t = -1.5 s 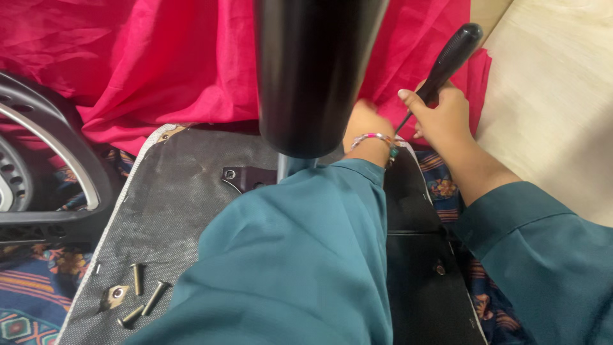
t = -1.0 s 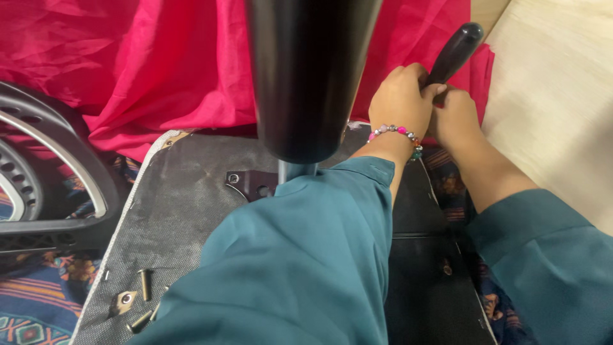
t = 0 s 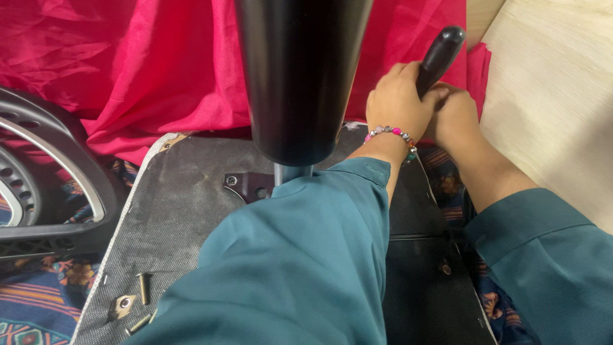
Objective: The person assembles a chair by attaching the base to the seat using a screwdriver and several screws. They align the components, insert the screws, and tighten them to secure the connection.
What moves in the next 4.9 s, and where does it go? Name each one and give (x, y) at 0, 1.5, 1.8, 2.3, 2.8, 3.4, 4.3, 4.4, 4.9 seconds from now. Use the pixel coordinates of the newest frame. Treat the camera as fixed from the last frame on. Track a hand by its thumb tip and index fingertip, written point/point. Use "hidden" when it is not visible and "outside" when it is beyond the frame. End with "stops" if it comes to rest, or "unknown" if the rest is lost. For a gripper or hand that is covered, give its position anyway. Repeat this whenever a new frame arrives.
black-handled screwdriver: (423, 82) (426, 82) (430, 80) (426, 74) (427, 74) (432, 75) (474, 113) (481, 135) (534, 264)
left hand: (442, 91)/(423, 74) (439, 91)/(424, 71) (443, 89)/(430, 54) (433, 82)/(424, 68) (438, 82)/(423, 68) (430, 87)/(423, 59) (357, 192)/(365, 167) (292, 222)/(307, 192) (161, 277)/(163, 261)
right hand: (420, 98)/(422, 100) (420, 103)/(419, 97) (422, 96)/(423, 95) (420, 88)/(417, 104) (419, 93)/(424, 96) (427, 87)/(426, 94) (449, 98)/(443, 104) (454, 118)/(447, 120) (528, 253)/(515, 228)

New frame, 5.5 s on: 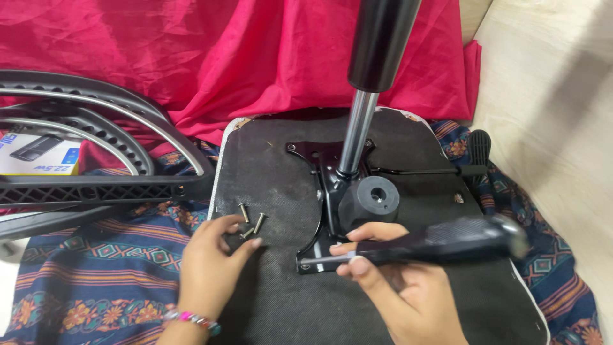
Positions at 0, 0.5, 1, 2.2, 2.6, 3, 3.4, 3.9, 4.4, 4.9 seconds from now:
black-handled screwdriver: (407, 249) (355, 239) (345, 229) (315, 254) (308, 258) (308, 260) (312, 254) (341, 270) (325, 237) (313, 181)
silver screw: (246, 233) (241, 226) (236, 219) (204, 265) (201, 283) (197, 284) (211, 241) (194, 301) (210, 231) (234, 203)
left hand: (256, 244)/(242, 220) (261, 230)/(259, 228) (243, 216)/(242, 213) (219, 266)/(217, 228) (213, 282)/(220, 262) (211, 280)/(213, 257) (233, 235)/(232, 222) (225, 290)/(225, 276) (230, 227)/(231, 213) (255, 205)/(252, 195)
right hand: (359, 260)/(357, 238) (319, 259)/(318, 238) (312, 247)/(311, 230) (275, 278)/(282, 260) (270, 286)/(285, 265) (269, 297)/(285, 264) (271, 301)/(292, 252) (285, 299)/(315, 264) (281, 275)/(306, 237) (278, 223)/(296, 188)

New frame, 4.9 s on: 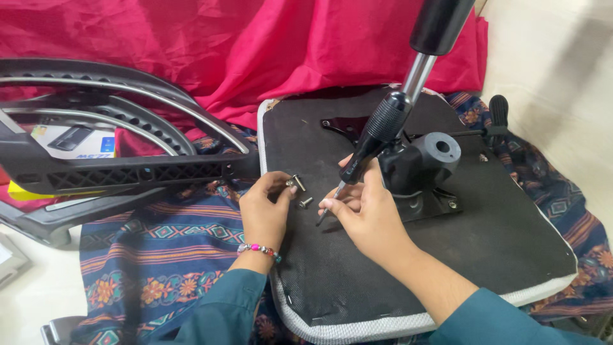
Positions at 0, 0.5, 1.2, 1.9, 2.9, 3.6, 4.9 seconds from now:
black-handled screwdriver: (362, 158) (345, 141) (317, 137) (308, 128) (315, 127) (304, 126) (300, 125)
right hand: (329, 202)/(345, 166) (318, 177)/(330, 144) (301, 171)/(307, 141) (298, 162)/(308, 130) (298, 152)/(301, 143) (298, 139)/(297, 128) (279, 139)/(282, 134)

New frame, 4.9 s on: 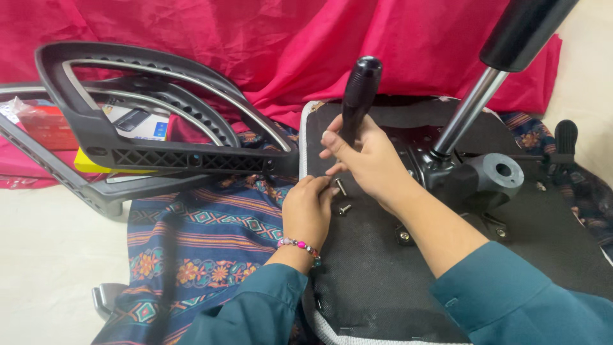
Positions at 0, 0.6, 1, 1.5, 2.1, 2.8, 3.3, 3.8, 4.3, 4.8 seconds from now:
right hand: (327, 137)/(331, 133) (328, 142)/(343, 131) (337, 142)/(337, 134) (341, 137)/(337, 127) (339, 140)/(334, 126) (335, 147)/(330, 134) (331, 141)/(330, 127) (327, 151)/(336, 125) (332, 152)/(339, 129) (329, 150)/(335, 131)

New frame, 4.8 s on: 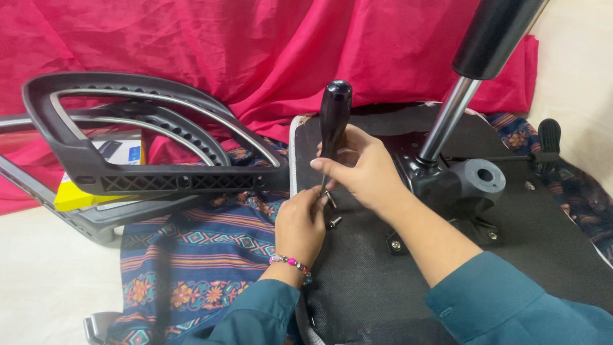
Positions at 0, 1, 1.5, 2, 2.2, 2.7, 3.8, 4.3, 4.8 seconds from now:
black-handled screwdriver: (329, 142) (327, 141) (326, 142) (333, 141) (319, 145) (322, 146) (323, 149) (317, 151) (322, 145)
right hand: (315, 163)/(320, 143) (311, 165)/(314, 146) (316, 163)/(310, 146) (317, 160)/(311, 139) (317, 167)/(313, 146) (314, 166)/(305, 146) (311, 168)/(307, 162) (313, 175)/(314, 152) (319, 158)/(313, 147)

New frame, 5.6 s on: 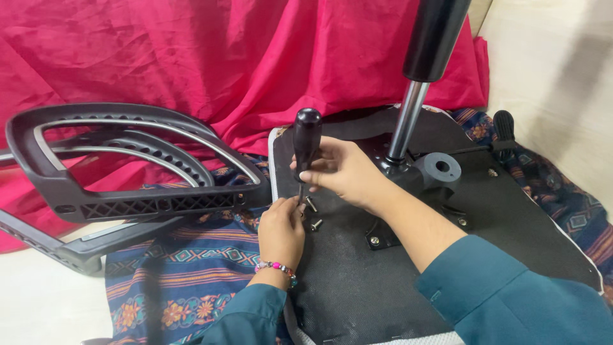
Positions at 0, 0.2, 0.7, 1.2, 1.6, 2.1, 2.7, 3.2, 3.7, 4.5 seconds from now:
black-handled screwdriver: (304, 160) (314, 152) (302, 157) (303, 161) (316, 157) (310, 172) (311, 191) (323, 164) (321, 162) (308, 156)
right hand: (303, 176)/(297, 155) (301, 172)/(308, 151) (295, 177)/(294, 157) (298, 178)/(296, 162) (297, 173)/(301, 159) (296, 191)/(303, 171) (306, 200)/(299, 191) (307, 180)/(310, 171) (307, 182)/(316, 171) (299, 175)/(305, 153)

